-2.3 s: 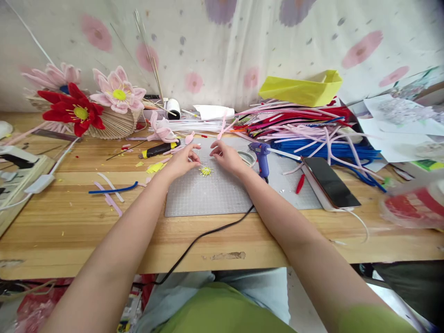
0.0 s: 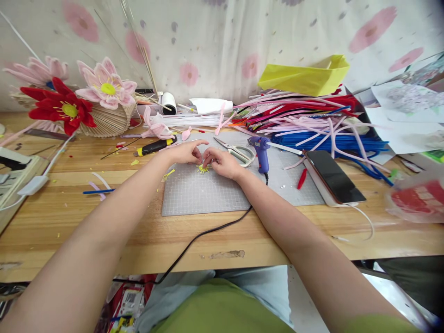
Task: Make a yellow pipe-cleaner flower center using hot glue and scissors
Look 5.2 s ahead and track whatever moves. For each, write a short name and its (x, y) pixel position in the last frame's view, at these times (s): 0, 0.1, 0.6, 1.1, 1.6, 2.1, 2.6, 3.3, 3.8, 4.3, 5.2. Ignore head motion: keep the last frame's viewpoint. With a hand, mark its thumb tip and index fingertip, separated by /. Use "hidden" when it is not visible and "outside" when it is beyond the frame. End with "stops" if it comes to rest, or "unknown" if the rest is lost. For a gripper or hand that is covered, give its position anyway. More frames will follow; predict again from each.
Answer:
left hand: (200, 165)/(208, 145) (200, 165)/(209, 146) (201, 165)/(210, 147) (201, 162)/(207, 148) (198, 159)/(204, 145) (196, 158)/(203, 144) (202, 155)/(210, 137) (203, 153)/(199, 137) (204, 162)/(207, 146) stops
right hand: (216, 166)/(203, 160) (215, 165)/(203, 160) (218, 162)/(207, 155) (217, 163)/(204, 157) (216, 165)/(202, 160) (218, 160)/(207, 153) (206, 157)/(207, 149) (208, 153)/(211, 146) (213, 151)/(213, 147) (215, 157)/(210, 150) (214, 165)/(206, 162)

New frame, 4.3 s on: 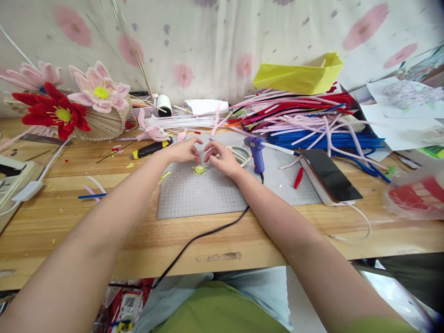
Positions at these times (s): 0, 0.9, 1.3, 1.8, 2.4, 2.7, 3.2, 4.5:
left hand: (199, 162)/(204, 146) (199, 161)/(204, 146) (201, 159)/(203, 145) (199, 158)/(200, 147) (199, 159)/(200, 148) (201, 159)/(201, 148) (201, 158)/(201, 148) (164, 153)/(163, 152)
right hand: (211, 159)/(205, 152) (209, 166)/(202, 163) (210, 165)/(202, 160) (213, 162)/(204, 155) (213, 162)/(204, 155) (213, 163)/(204, 156) (214, 161)/(204, 155) (224, 154)/(217, 149)

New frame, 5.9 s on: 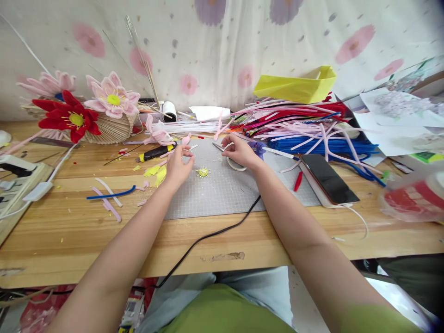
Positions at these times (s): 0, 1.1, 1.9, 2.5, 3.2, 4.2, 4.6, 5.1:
left hand: (193, 158)/(191, 150) (193, 170)/(196, 159) (192, 172)/(200, 159) (194, 173)/(202, 158) (190, 177)/(197, 156) (190, 178)/(199, 154) (182, 168)/(179, 147) (201, 164)/(190, 148)
right hand: (223, 155)/(224, 146) (226, 147)/(221, 145) (206, 163)/(206, 156) (204, 166)/(202, 157) (202, 169)/(201, 158) (222, 160)/(216, 153) (216, 158)/(212, 152) (206, 157)/(209, 152)

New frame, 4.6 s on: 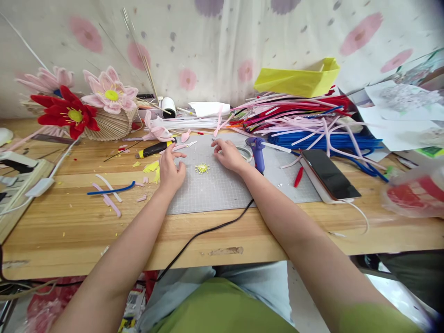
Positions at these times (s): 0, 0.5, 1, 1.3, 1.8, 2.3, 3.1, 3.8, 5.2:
left hand: (181, 164)/(178, 143) (200, 159)/(189, 144) (197, 160)/(195, 143) (194, 163)/(198, 143) (186, 174)/(194, 149) (190, 176)/(202, 154) (191, 178)/(205, 157) (189, 178)/(202, 156) (179, 169)/(178, 148)
right hand: (216, 153)/(212, 148) (205, 152)/(209, 148) (201, 158)/(204, 153) (206, 165)/(208, 159) (207, 172)/(209, 165) (207, 172)/(209, 166) (209, 170)/(212, 166) (215, 166)/(210, 162) (225, 158)/(222, 151)

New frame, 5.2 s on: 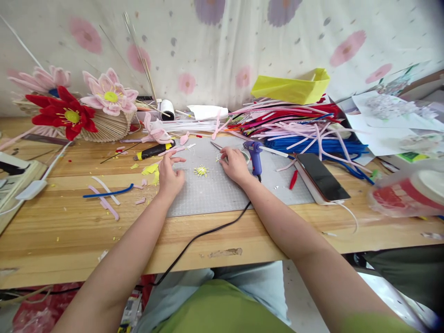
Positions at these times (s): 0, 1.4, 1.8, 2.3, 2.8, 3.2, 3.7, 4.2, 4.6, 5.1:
left hand: (178, 172)/(178, 151) (161, 159)/(149, 147) (141, 159)/(126, 149) (144, 161)/(131, 154) (152, 162)/(142, 155) (156, 161)/(146, 155) (160, 159)/(155, 154) (173, 151)/(170, 160) (180, 153)/(179, 161) (165, 156)/(167, 162)
right hand: (223, 161)/(220, 154) (229, 149)/(225, 156) (228, 149)/(226, 156) (226, 151)/(225, 157) (228, 150)/(226, 156) (230, 149)/(227, 157) (223, 151)/(220, 154) (197, 137)/(194, 144) (257, 98)/(255, 100) (291, 100)/(315, 84)

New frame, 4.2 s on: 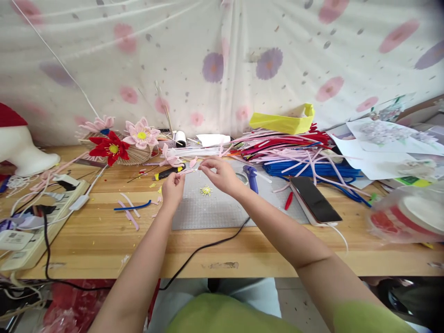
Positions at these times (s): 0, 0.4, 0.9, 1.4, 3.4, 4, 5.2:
yellow paper sheet: (283, 122) (283, 122) (280, 124) (284, 114) (267, 130) stops
white paper sheet: (372, 164) (372, 164) (372, 164) (372, 164) (362, 95) (177, 170) (82, 162)
left hand: (185, 175)/(182, 182) (190, 177)/(189, 182) (178, 178)/(179, 183) (188, 179)/(188, 184) (182, 188)/(183, 192) (192, 159)/(194, 159) (117, 202)/(106, 195)
right hand: (202, 167)/(200, 172) (246, 139)/(247, 139) (284, 131)/(305, 118) (290, 122)/(297, 123) (366, 89)/(366, 71) (210, 184)/(194, 185) (225, 177)/(227, 171)

